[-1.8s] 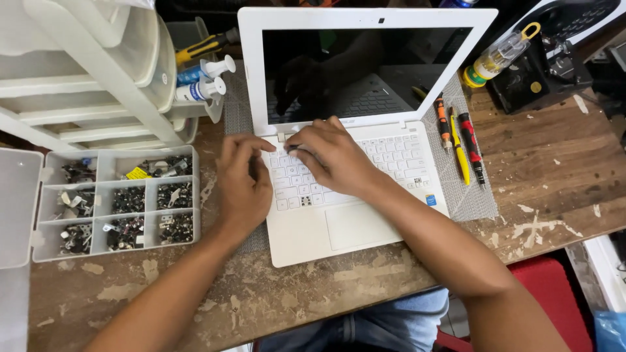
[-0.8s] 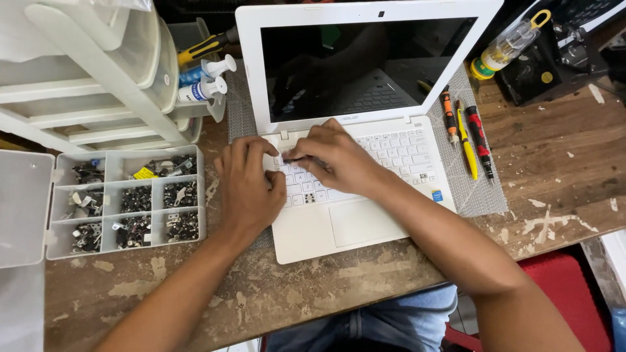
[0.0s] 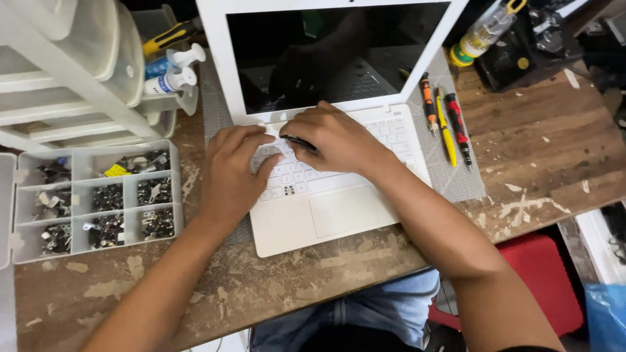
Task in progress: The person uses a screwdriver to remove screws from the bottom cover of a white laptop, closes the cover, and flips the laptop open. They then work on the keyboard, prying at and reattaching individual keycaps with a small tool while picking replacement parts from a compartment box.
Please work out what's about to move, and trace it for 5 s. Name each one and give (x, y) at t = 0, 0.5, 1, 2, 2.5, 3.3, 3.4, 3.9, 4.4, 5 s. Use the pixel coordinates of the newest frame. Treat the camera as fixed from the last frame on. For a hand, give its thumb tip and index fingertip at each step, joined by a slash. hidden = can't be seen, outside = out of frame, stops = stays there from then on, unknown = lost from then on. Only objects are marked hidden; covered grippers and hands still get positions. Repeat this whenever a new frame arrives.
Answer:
small black pry tool: (300, 143) (315, 139) (319, 139) (315, 136) (283, 132) (292, 143) (290, 139) (277, 135) (280, 133) (283, 135)
white keycap: hidden hidden hidden hidden hidden (253, 130) (253, 130) (259, 127) (263, 129) (267, 129)
left hand: (274, 157)/(272, 140) (281, 156)/(281, 135) (279, 150)/(283, 147) (278, 142)/(280, 120) (243, 135)/(244, 109) (242, 129)/(244, 107) (243, 130)/(246, 108) (254, 135)/(252, 109) (263, 141)/(253, 105) (268, 137)/(265, 122)
right hand: (292, 144)/(286, 140) (303, 144)/(297, 140) (306, 145)/(298, 137) (306, 141)/(298, 136) (271, 138)/(271, 137) (276, 152)/(279, 151) (277, 141)/(279, 141) (272, 137)/(274, 139) stops

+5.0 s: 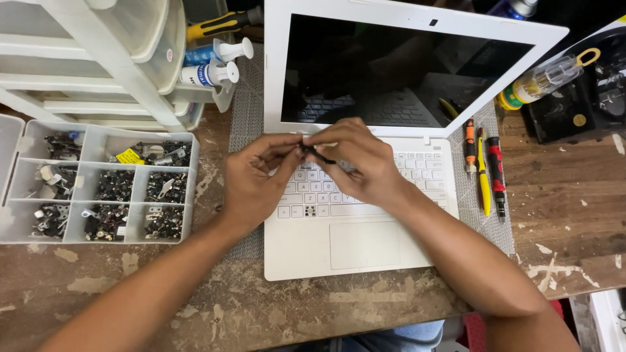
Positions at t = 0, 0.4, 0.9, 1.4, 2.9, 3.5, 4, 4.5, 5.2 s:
left hand: (300, 152)/(302, 135) (297, 151)/(301, 134) (304, 159)/(304, 137) (305, 155)/(304, 137) (312, 163)/(305, 146) (309, 162)/(307, 147) (307, 162)/(307, 131) (304, 159)/(298, 121) (309, 163)/(307, 146)
right hand: (311, 154)/(314, 156) (315, 150)/(321, 154) (313, 152)/(321, 158) (316, 147)/(322, 154) (312, 155)/(320, 159) (313, 149)/(323, 154) (306, 162)/(313, 162) (312, 158)/(316, 163) (314, 156)/(329, 155)

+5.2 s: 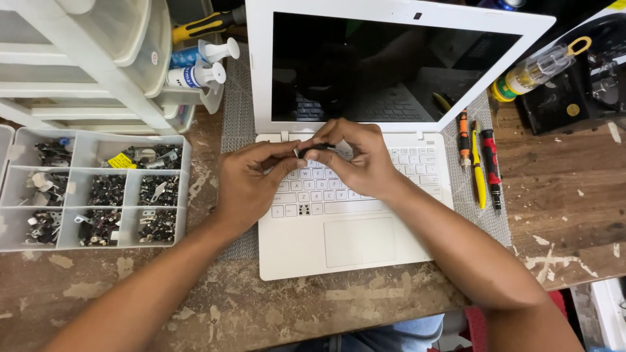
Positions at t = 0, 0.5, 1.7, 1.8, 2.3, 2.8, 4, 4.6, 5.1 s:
left hand: (300, 162)/(298, 145) (291, 156)/(302, 150) (269, 167)/(285, 168) (270, 165)/(285, 170) (272, 163)/(285, 169) (272, 164)/(285, 169) (266, 169)/(289, 164) stops
right hand: (304, 154)/(319, 153) (316, 145)/(306, 129) (309, 170)/(308, 173) (314, 173)/(310, 177) (316, 175)/(303, 175) (326, 181)/(303, 176) (316, 171)/(310, 180) (326, 182)/(317, 182) (319, 149)/(323, 140)

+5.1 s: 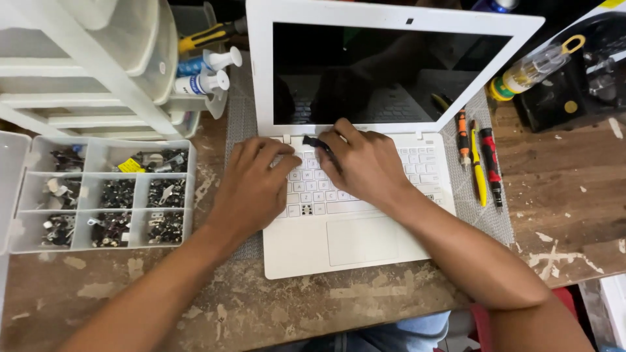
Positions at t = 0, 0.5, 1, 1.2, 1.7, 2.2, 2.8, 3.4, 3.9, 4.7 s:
small black pry tool: (318, 145) (324, 155) (322, 166) (321, 160) (311, 162) (329, 159) (314, 168) (306, 158) (330, 152) (332, 147)
left hand: (275, 172)/(294, 165) (275, 172)/(292, 165) (273, 173)/(289, 157) (274, 173)/(289, 155) (274, 172)/(288, 152) (277, 173)/(294, 159) (274, 172)/(295, 147) (273, 172)/(296, 151) (308, 171)/(304, 157) (313, 172)/(319, 162)
right hand: (321, 150)/(325, 141) (310, 158)/(303, 150) (310, 171)/(317, 170) (313, 163)/(320, 165) (298, 165)/(302, 167) (311, 154)/(316, 159) (305, 166)/(306, 169) (309, 156)/(311, 164) (324, 153)/(313, 142) (332, 155)/(328, 141)

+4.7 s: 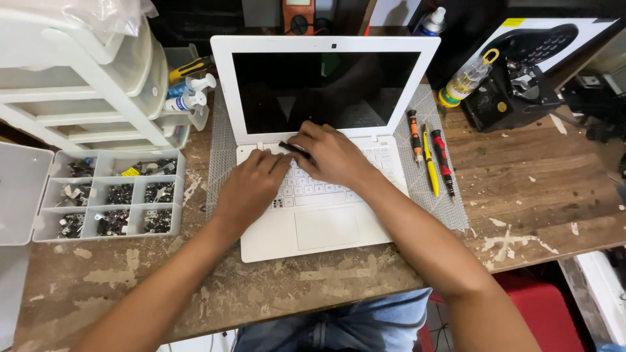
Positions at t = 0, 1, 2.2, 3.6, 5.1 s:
small black pry tool: (295, 150) (306, 139) (293, 145) (283, 150) (292, 146)
left hand: (281, 171)/(286, 162) (276, 164)/(284, 153) (279, 164)/(283, 162) (278, 162)/(272, 131) (279, 163)/(268, 129)
right hand: (296, 156)/(292, 145) (298, 148)/(300, 140) (291, 152)/(289, 148) (283, 150)/(280, 148) (287, 148)/(286, 145)

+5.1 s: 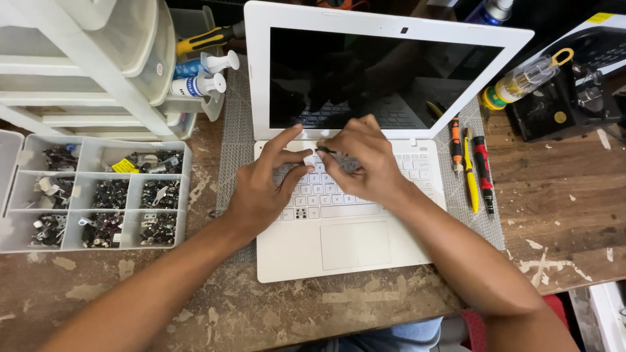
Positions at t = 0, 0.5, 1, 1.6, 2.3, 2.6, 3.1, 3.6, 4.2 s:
small black pry tool: (328, 151) (320, 154) (329, 147) (325, 152) (326, 151) (319, 155) (319, 155) (313, 155) (312, 157)
white keycap: (311, 158) (314, 162) (310, 158) (314, 164) (305, 155) (302, 147) (304, 150) (305, 156) (300, 150)
left hand: (308, 168)/(301, 128) (306, 168)/(297, 127) (305, 167)/(296, 126) (305, 167)/(298, 131) (299, 157)/(294, 128) (298, 157)/(299, 142) (301, 158)/(304, 148) (299, 162)/(304, 138) (296, 157)/(298, 127)
right hand: (321, 152)/(321, 149) (319, 156)/(320, 151) (324, 150)/(327, 145) (319, 156)/(323, 151) (322, 155)/(322, 150) (316, 157)/(317, 160) (315, 158)/(316, 160) (318, 159)/(316, 163) (318, 162)/(320, 171)

